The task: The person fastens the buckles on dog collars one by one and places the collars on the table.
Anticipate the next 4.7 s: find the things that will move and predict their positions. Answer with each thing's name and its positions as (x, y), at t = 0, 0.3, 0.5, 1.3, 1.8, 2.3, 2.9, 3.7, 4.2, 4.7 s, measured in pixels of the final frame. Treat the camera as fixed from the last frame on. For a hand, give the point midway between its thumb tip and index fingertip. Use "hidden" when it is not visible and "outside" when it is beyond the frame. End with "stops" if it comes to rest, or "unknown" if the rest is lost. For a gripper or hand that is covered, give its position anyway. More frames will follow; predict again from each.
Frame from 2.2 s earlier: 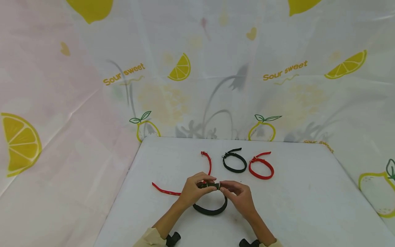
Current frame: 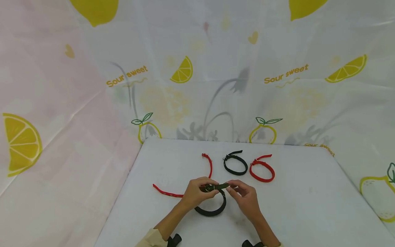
dark green dog collar: (210, 199) (211, 193) (210, 193) (212, 195) (210, 192) (212, 193) (215, 193) stops
left hand: (215, 190) (213, 188) (212, 187) (214, 189) (211, 187) (211, 186) stops
right hand: (223, 186) (229, 183) (229, 183) (219, 188) (227, 184) (225, 183) (214, 187) (215, 186) (213, 187) (217, 185)

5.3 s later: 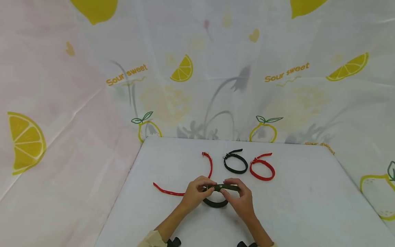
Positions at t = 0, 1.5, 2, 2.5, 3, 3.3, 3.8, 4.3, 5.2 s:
right hand: (220, 186) (219, 188) (216, 188) (215, 189) (222, 183) (221, 185) (220, 185) (222, 188) (221, 194)

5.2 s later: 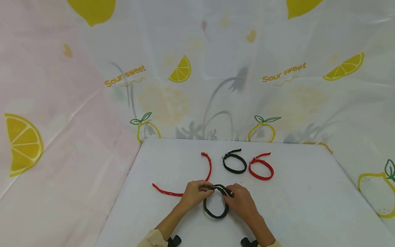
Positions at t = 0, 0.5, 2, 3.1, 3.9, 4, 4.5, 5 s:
dark green dog collar: (217, 202) (218, 200) (234, 188) stops
red dog collar: (191, 191) (191, 191) (191, 191) (191, 191) (191, 192) (193, 194) (199, 193) (199, 194)
left hand: (210, 190) (212, 191) (209, 193) (207, 193) (200, 187) (199, 187) (202, 190) (182, 179)
right hand: (220, 194) (221, 193) (238, 183) (238, 178) (217, 178) (217, 178) (219, 178) (221, 172)

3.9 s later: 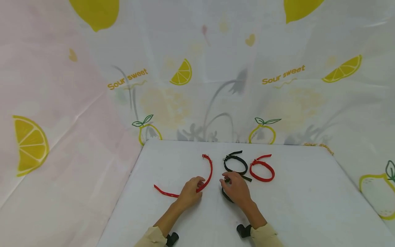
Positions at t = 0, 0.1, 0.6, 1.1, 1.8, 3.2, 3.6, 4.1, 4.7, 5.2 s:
red dog collar: (193, 193) (194, 195) (201, 194) (200, 195) (199, 195) (198, 196) (197, 198) (194, 197) (199, 197) (202, 191)
left hand: (201, 188) (200, 188) (203, 191) (183, 180) (158, 181) (161, 181) (158, 179) (160, 169) (175, 165) (191, 169)
right hand: (218, 179) (218, 179) (220, 179) (222, 173) (222, 165) (217, 167) (216, 166) (214, 160) (218, 164) (215, 167)

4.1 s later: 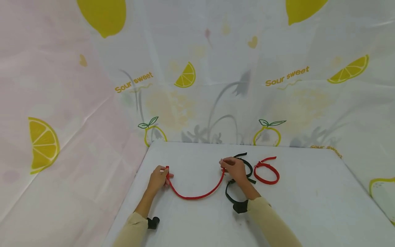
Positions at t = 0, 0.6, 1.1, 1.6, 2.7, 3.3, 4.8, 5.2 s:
red dog collar: (197, 198) (202, 198) (205, 192) (206, 188) stops
left hand: (164, 170) (179, 166) (194, 170) (202, 172) (206, 178) (211, 179) (207, 180) (212, 178)
right hand: (217, 162) (222, 165) (218, 168) (214, 170) (211, 178) (213, 179) (219, 178) (218, 177)

